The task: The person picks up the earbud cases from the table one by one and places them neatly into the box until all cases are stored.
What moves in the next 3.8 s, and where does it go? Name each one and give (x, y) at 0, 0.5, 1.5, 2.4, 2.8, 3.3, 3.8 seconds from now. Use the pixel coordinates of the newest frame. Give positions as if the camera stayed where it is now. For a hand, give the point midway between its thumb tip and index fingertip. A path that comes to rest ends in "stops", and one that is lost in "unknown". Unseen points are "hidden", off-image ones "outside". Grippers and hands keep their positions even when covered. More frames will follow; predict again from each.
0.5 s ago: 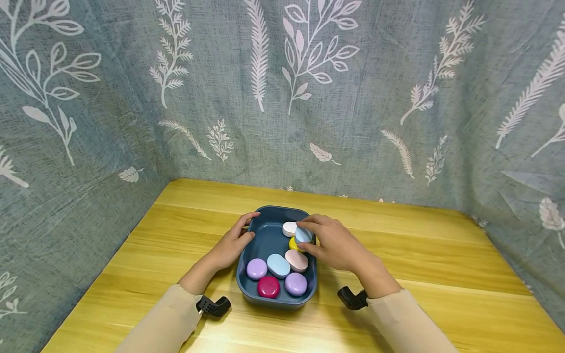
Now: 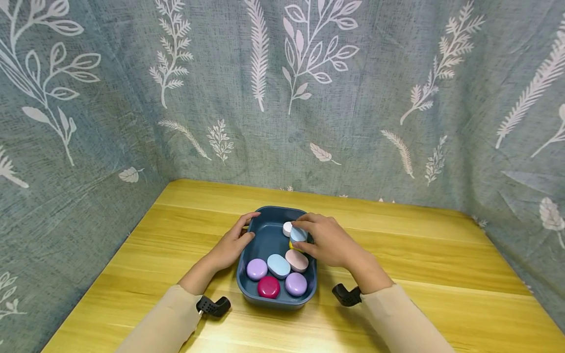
light blue earbud case: (298, 235) (294, 235) (285, 240) (281, 241) stops
right hand: (299, 233) (294, 234) (286, 238) (282, 240) stops

